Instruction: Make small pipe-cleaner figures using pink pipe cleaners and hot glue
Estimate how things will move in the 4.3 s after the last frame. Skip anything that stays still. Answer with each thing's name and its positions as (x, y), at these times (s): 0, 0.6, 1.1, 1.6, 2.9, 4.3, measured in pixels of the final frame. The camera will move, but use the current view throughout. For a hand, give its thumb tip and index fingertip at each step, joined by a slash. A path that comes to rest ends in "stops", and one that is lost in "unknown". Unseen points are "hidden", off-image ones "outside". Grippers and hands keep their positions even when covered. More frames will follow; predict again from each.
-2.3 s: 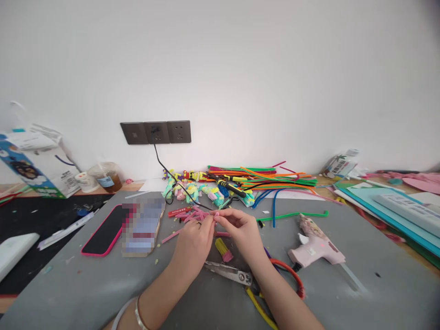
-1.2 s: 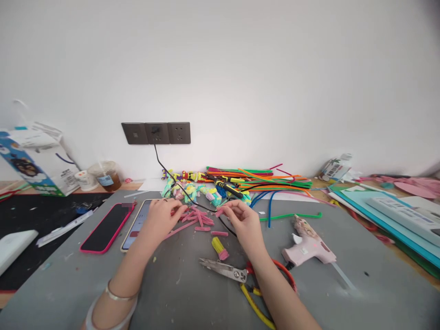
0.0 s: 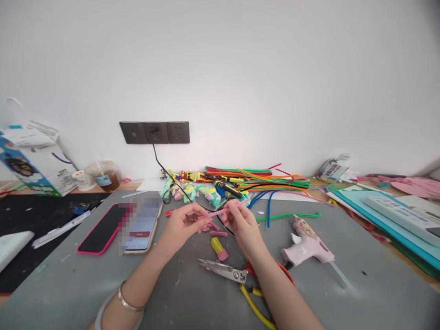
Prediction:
long pink pipe cleaner: (217, 213) (254, 204) (237, 212) (233, 214) (226, 215) (221, 215)
left hand: (211, 219)/(208, 220) (208, 222)/(215, 221) (211, 217)/(213, 216) (212, 217)/(214, 213) (212, 215)/(211, 217) (213, 224)/(217, 228)
right hand: (229, 203)/(225, 211) (244, 197)/(240, 202) (220, 208)/(221, 210) (216, 212)/(218, 216) (213, 217)/(217, 219) (219, 213)/(222, 213)

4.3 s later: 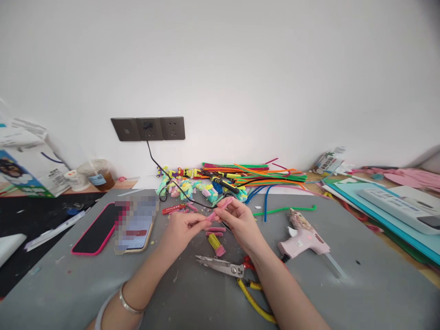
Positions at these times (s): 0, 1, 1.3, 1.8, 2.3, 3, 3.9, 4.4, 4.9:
long pink pipe cleaner: (217, 212) (207, 210) (208, 213) (210, 220) (206, 220) (176, 193) (203, 220) (204, 220) (208, 218)
left hand: (209, 221)/(213, 225) (206, 209)/(205, 211) (214, 220)/(209, 221) (212, 231)/(207, 234) (205, 220)/(207, 222) (178, 193)/(176, 195) (208, 215)/(206, 218) (204, 212)/(201, 219) (207, 215)/(208, 219)
right hand: (215, 209)/(219, 209) (208, 215)/(207, 217) (211, 215)/(216, 216) (209, 227)/(205, 212) (207, 220)/(212, 224) (241, 207)/(237, 208) (207, 214)/(203, 213) (213, 206)/(215, 213) (226, 198)/(227, 208)

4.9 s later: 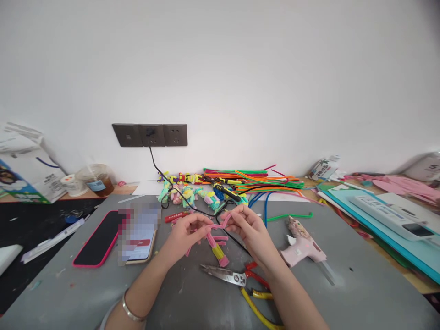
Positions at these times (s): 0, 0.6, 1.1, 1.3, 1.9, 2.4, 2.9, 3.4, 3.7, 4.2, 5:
long pink pipe cleaner: (213, 229) (212, 221) (214, 228) (218, 236) (217, 239) (218, 244) (193, 221) (191, 213) (207, 230) (218, 235) (207, 217)
left hand: (212, 226)/(212, 229) (205, 220)/(204, 227) (210, 226)/(210, 230) (216, 234)/(215, 238) (218, 239)/(217, 236) (221, 246)/(216, 248) (198, 216)/(191, 216) (192, 213)/(186, 210) (207, 228)/(203, 226) (212, 233)/(212, 231) (201, 219)/(200, 220)
right hand: (232, 210)/(232, 219) (231, 213)/(231, 220) (232, 216)/(231, 221) (220, 225)/(220, 228) (217, 237)/(220, 242) (219, 250)/(221, 249) (240, 216)/(242, 222) (245, 214)/(241, 213) (234, 234)/(230, 229) (225, 232)/(227, 240) (277, 288)/(268, 282)

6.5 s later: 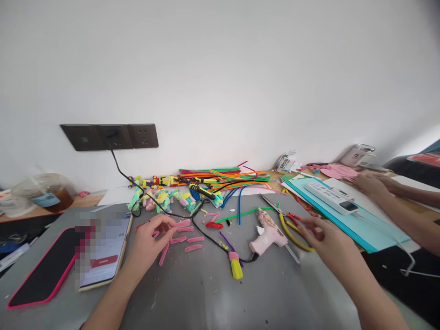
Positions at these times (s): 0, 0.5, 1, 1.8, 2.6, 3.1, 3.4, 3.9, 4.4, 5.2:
pink hot glue gun: (270, 234) (270, 234) (270, 234) (271, 232) (235, 222) (215, 231) (212, 231) (209, 231) (212, 229) (249, 220)
yellow and pink pipe-cleaner roll: (235, 265) (223, 276) (225, 247) (228, 213) stops
right hand: (292, 228)/(296, 229) (235, 281)/(228, 280) unknown

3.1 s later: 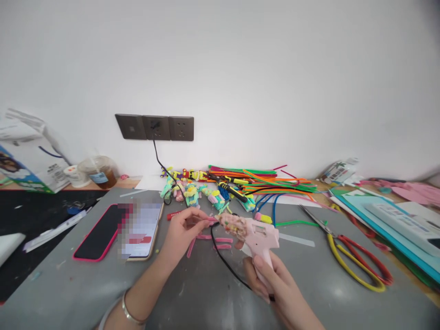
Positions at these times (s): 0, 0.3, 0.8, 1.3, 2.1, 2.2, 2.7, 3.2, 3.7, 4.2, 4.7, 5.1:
pink hot glue gun: (256, 237) (252, 236) (249, 234) (253, 234) (298, 233) (310, 239) (305, 255) stops
long pink pipe cleaner: (212, 220) (211, 221) (211, 220) (211, 220) (213, 216) (213, 216) (208, 212) (212, 219) (216, 226) stops
short pink pipe-cleaner piece: (223, 247) (223, 247) (223, 247) (223, 247) (223, 247) (223, 247) (223, 247) (222, 249) (225, 221) (217, 224) (215, 226) (214, 227)
left hand: (210, 220)/(207, 221) (212, 222)/(206, 223) (211, 223)/(205, 223) (211, 220)/(205, 223) (208, 218)/(202, 220) (206, 218)/(201, 219) (200, 213)/(196, 215) (207, 220)/(202, 222) (211, 226)/(207, 229) (215, 227)/(210, 229) stops
right hand: (255, 252)/(249, 267) (251, 251)/(242, 261) (249, 250)/(241, 260) (252, 251)/(247, 265) (297, 243)/(293, 283) (307, 243)/(301, 279) (305, 276)/(312, 277) (227, 244)/(225, 251) (229, 219)/(230, 227) (222, 222)/(223, 229) (217, 223)/(220, 231) (218, 225)/(220, 232)

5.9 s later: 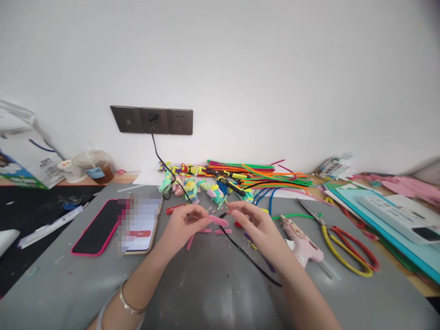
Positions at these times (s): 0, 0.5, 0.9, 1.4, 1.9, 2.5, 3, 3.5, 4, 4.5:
long pink pipe cleaner: (217, 221) (222, 227) (219, 217) (216, 213) (215, 213) (219, 218) (219, 216) (218, 216) (222, 220) (225, 227)
left hand: (214, 218)/(208, 222) (213, 226)/(212, 230) (212, 217)/(205, 220) (211, 213)/(202, 216) (209, 212)/(202, 216) (214, 217)/(206, 221) (213, 215)/(204, 218) (214, 214)/(205, 218) (214, 219)/(207, 222) (214, 225)/(212, 227)
right hand: (231, 210)/(225, 209) (230, 229)/(231, 228) (281, 212)/(263, 202) (262, 221)/(278, 240) (271, 220)/(299, 273) (226, 216)/(231, 236) (243, 212)/(246, 228) (260, 220)/(256, 229) (257, 216)/(261, 244) (245, 228)/(242, 228)

